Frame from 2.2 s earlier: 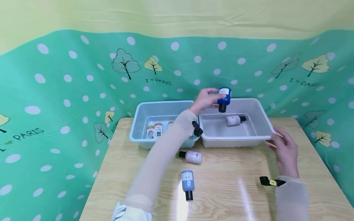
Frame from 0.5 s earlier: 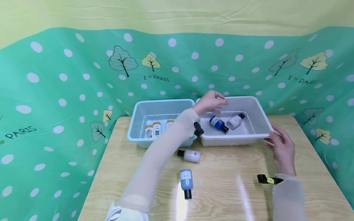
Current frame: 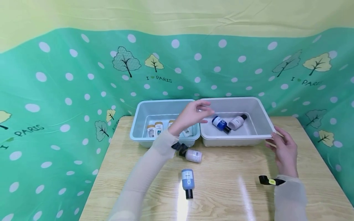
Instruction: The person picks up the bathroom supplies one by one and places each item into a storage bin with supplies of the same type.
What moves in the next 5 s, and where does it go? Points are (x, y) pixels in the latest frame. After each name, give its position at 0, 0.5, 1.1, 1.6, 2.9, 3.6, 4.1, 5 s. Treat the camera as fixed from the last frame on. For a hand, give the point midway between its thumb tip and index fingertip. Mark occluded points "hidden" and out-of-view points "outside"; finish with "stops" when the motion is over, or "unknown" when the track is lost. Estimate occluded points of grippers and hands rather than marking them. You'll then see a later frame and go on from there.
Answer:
light blue bottle with black cap: (188, 182) (188, 182) (188, 182) (188, 182) (188, 183) (188, 183) (195, 176) (211, 140)
left hand: (212, 108) (192, 133) (184, 160) (183, 171) (186, 175) (186, 176) (192, 168) (208, 132)

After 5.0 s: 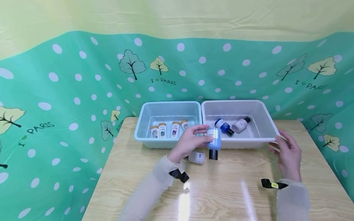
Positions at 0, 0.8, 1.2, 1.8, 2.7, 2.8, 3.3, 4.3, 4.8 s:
light blue bottle with black cap: (214, 142) (228, 108) (231, 104) (232, 110) (228, 130) stops
left hand: (211, 134) (224, 100) (229, 97) (230, 103) (231, 103) (232, 101) (220, 104) (197, 148) (187, 158)

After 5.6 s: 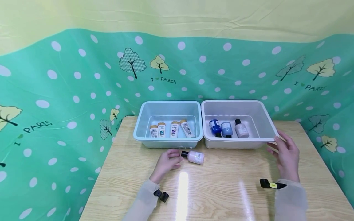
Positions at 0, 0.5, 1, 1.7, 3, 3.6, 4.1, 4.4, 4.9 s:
pale pink bottle with black cap: (193, 157) (193, 156) (195, 160) (197, 161) (214, 145) (221, 120) (231, 103) (237, 100) (233, 110)
left hand: (179, 156) (182, 154) (183, 157) (185, 158) (199, 138) (207, 113) (219, 97) (226, 95) (226, 102)

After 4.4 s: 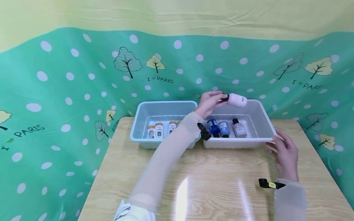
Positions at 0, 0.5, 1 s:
pale pink bottle with black cap: (235, 99) (231, 109) (232, 121)
left hand: (223, 94) (223, 102) (222, 101)

